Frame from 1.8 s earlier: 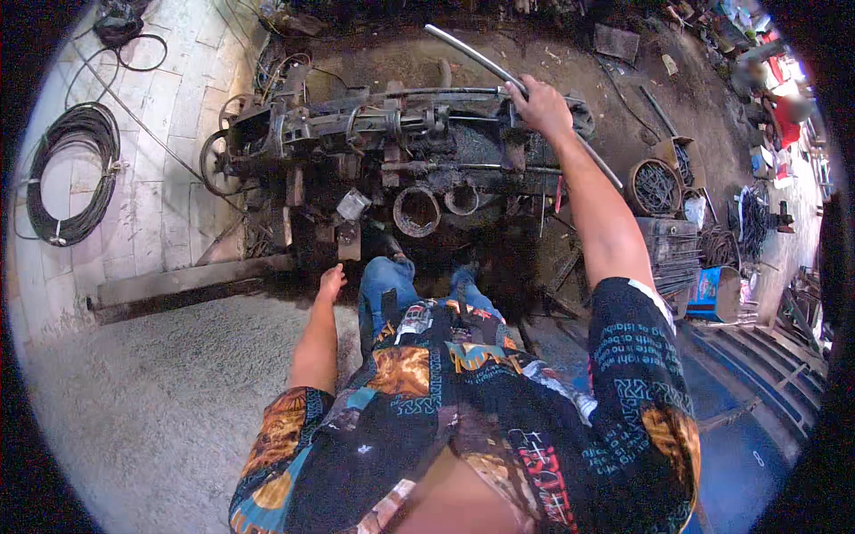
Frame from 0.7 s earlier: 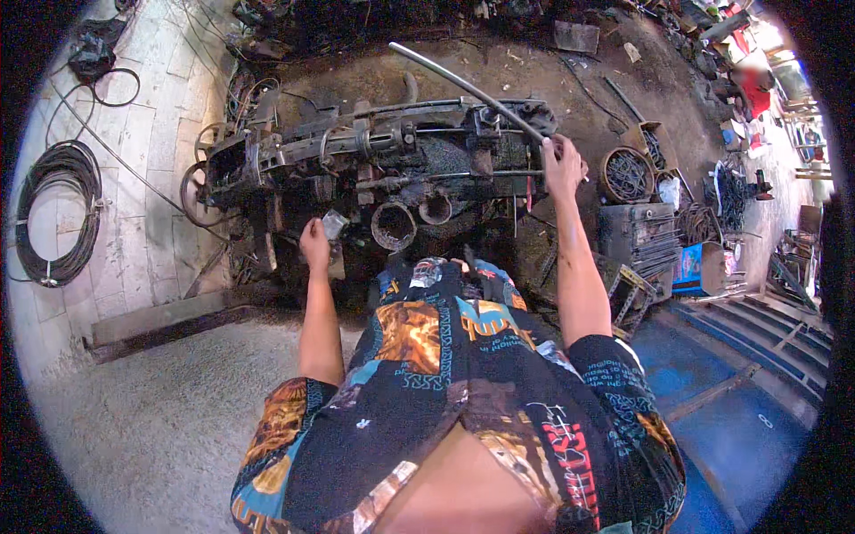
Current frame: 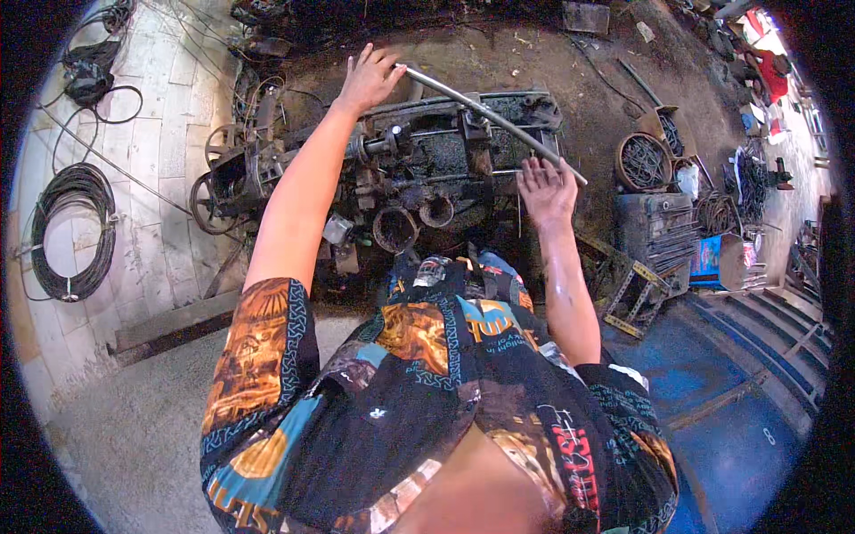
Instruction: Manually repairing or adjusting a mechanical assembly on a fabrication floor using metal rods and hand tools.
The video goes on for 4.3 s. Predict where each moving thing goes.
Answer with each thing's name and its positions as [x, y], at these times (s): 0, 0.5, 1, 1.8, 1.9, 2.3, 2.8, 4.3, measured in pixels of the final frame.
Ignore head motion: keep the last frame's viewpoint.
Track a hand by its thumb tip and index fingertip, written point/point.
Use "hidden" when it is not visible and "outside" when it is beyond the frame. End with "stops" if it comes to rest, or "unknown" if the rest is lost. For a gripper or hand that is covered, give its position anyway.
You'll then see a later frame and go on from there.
long silver handle bar: [492, 116] [483, 107] [479, 106] [468, 115] [465, 120] [468, 109] [463, 105] [487, 121]
left hand: [404, 69]/[394, 54] [412, 56]/[392, 72] [405, 64]/[388, 81] [320, 157]/[319, 149] [320, 172]/[314, 161] [330, 179]/[316, 167] [341, 176]/[316, 166] [325, 226]/[293, 217]
right hand: [565, 159]/[546, 161] [580, 162]/[576, 174] [582, 155]/[578, 166] [522, 58]/[556, 80] [498, 34]/[530, 58] [406, 94]/[416, 103] [464, 104]/[489, 114] [480, 128]/[477, 136]

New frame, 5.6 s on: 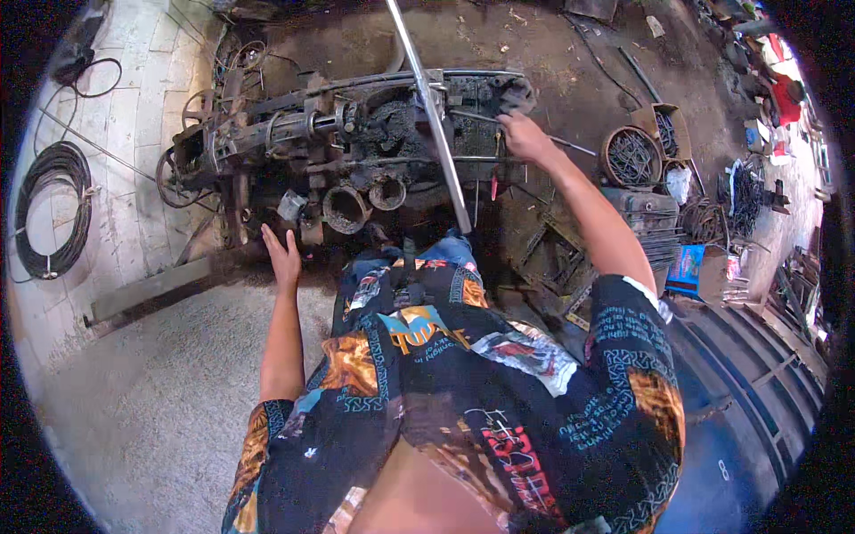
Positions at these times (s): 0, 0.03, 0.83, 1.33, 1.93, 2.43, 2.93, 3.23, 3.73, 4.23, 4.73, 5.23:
long silver handle bar: [430, 107] [430, 107] [430, 107] [430, 107] [430, 107] [430, 107] [430, 107] [430, 107] [430, 107] [410, 100] [448, 103] [409, 89]
thin steel rod workpiece: [521, 128] [522, 128] [495, 111] [483, 108] [452, 107] [447, 106] stops
right hand: [502, 123]/[500, 114] [500, 125]/[497, 115] [472, 124]/[457, 104] [496, 115]/[488, 104] [485, 113]/[475, 107] [483, 111]/[475, 107] [471, 114]/[466, 108] [473, 115]/[466, 105] [475, 151]/[478, 134] [374, 186]/[385, 168] [449, 67]/[480, 67] [357, 140]/[351, 98]

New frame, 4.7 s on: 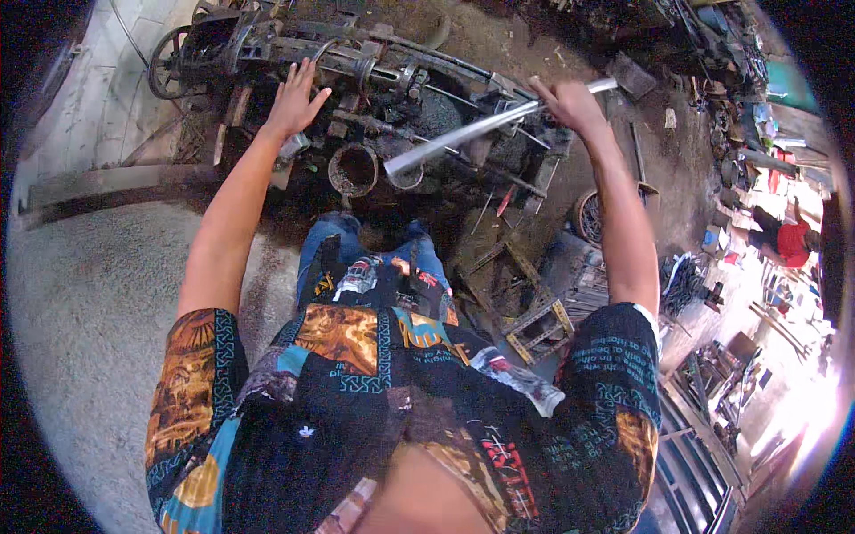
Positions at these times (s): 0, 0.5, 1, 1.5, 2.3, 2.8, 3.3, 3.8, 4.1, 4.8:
long silver handle bar: [508, 116] [509, 96] [496, 105] [501, 105] [488, 93] [520, 106] [528, 106] stops
small red-handled brush: [506, 199] [506, 199] [506, 199] [506, 199] [506, 199] [506, 199] [506, 199] [499, 190] [494, 214] [451, 122]
left hand: [327, 90]/[310, 60] [323, 88]/[306, 57] [326, 90]/[307, 60] [424, 122]/[406, 96] [408, 61]/[400, 55] [445, 78]/[436, 66] [412, 85]/[413, 42] [298, 156]/[289, 130] [298, 104]/[287, 79] [346, 46]/[343, 23]
right hand: [528, 86]/[548, 99] [423, 113]/[438, 68] [525, 101]/[539, 105] [594, 116]/[597, 109] [568, 151]/[577, 146] [593, 163]/[597, 158] [537, 194]/[545, 190] [495, 192]/[498, 197] [477, 224]/[473, 222] [447, 139]/[447, 143]

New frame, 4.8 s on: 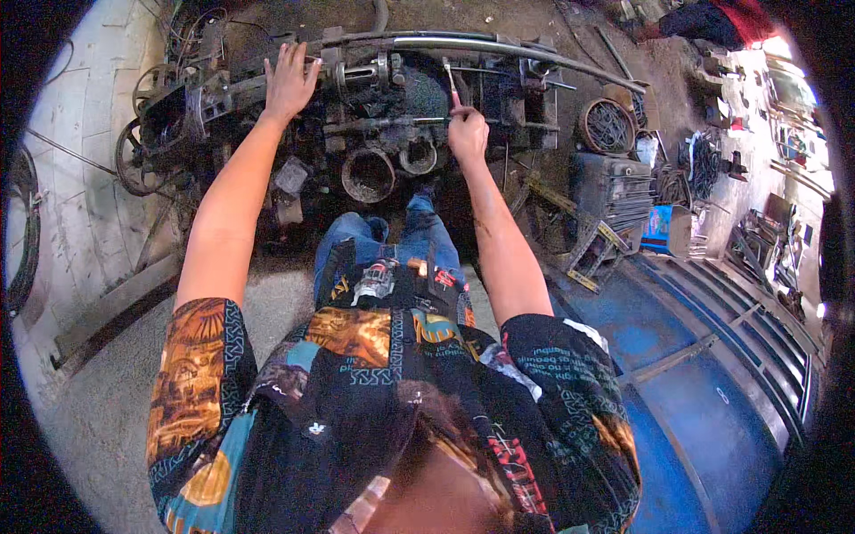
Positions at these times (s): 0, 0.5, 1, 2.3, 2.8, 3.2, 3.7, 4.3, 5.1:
small red-handled brush: [454, 93] [457, 90] [455, 90] [465, 94] [467, 93] [465, 101] [470, 99] [471, 94] [476, 107]
right hand: [457, 112]/[457, 115] [460, 113]/[460, 117] [457, 110]/[457, 118] [463, 120]/[465, 122] [466, 116]/[466, 120] [465, 125]/[464, 128] [470, 121]/[469, 126] [470, 114]/[471, 121] [475, 132]/[474, 138]

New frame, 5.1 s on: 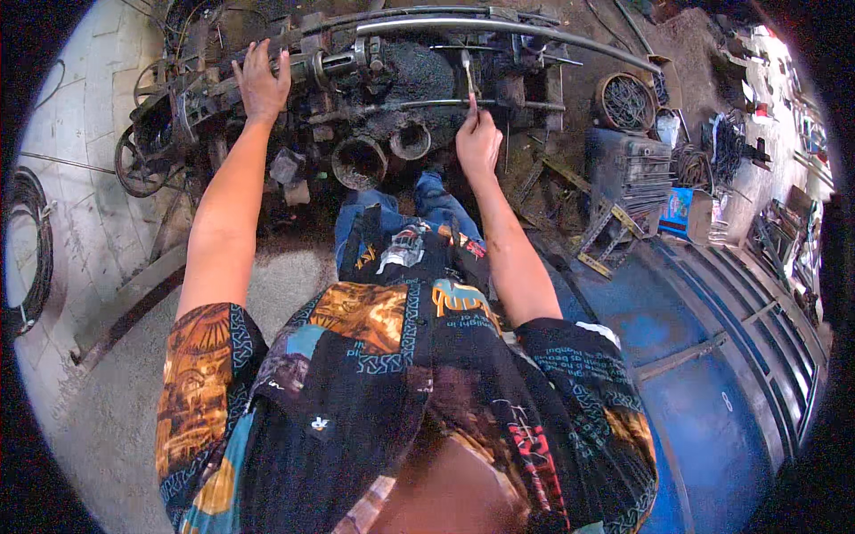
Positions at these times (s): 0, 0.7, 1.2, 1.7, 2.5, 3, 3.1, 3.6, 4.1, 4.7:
small red-handled brush: [470, 87] [464, 87] [462, 82] [430, 88] [471, 80] [468, 75] [471, 78] [533, 159] [520, 127] [526, 126]
right hand: [471, 112]/[472, 118] [467, 102]/[458, 98] [464, 90]/[459, 85] [444, 95]/[430, 96] [473, 100]/[476, 99] [472, 94]/[473, 92] [473, 100]/[475, 97] [532, 184]/[532, 180] [519, 129]/[525, 125] [513, 154]/[517, 149]

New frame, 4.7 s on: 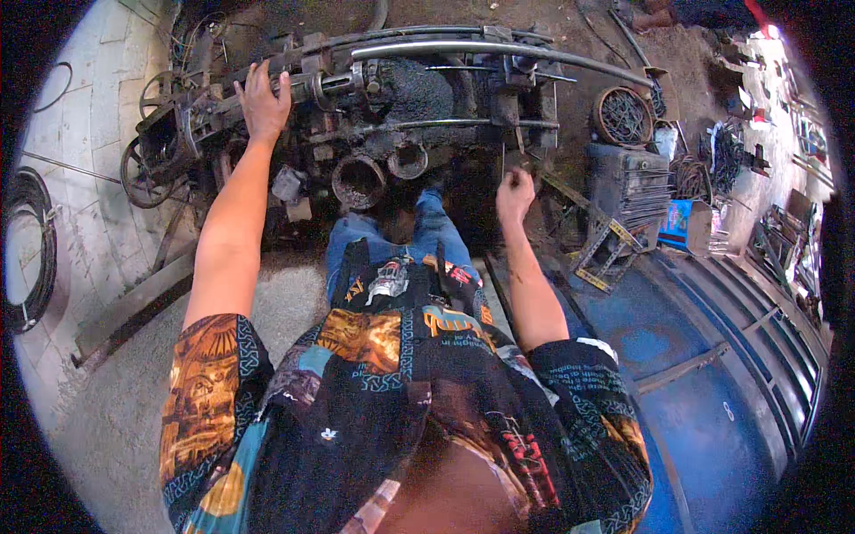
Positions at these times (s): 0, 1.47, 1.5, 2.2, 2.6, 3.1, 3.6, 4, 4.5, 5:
long slim dark metal rod tool: [504, 166] [346, 148] [338, 147] [189, 190] [185, 194] [186, 176] [188, 160] [165, 192] [145, 163] [147, 156]
spoked pulley wheel: [146, 171] [146, 171] [146, 171] [146, 171] [141, 162] [152, 153] [142, 160] [152, 148] stops
left hand: [284, 74]/[265, 61] [215, 204]/[195, 193] [213, 207]/[194, 196] [169, 192]/[158, 185] [141, 155]/[128, 152] [150, 144]/[146, 143] [137, 160]/[133, 155] [152, 145]/[152, 145] [149, 142]/[151, 152] [149, 138]/[154, 146]
right hand: [509, 172]/[512, 167] [393, 181]/[396, 172] [385, 179]/[388, 171] [219, 171]/[218, 150] [200, 158]/[206, 136] [202, 148]/[212, 129] [215, 142]/[217, 122] [190, 162]/[191, 143] [173, 123]/[182, 130] [169, 135]/[178, 136]

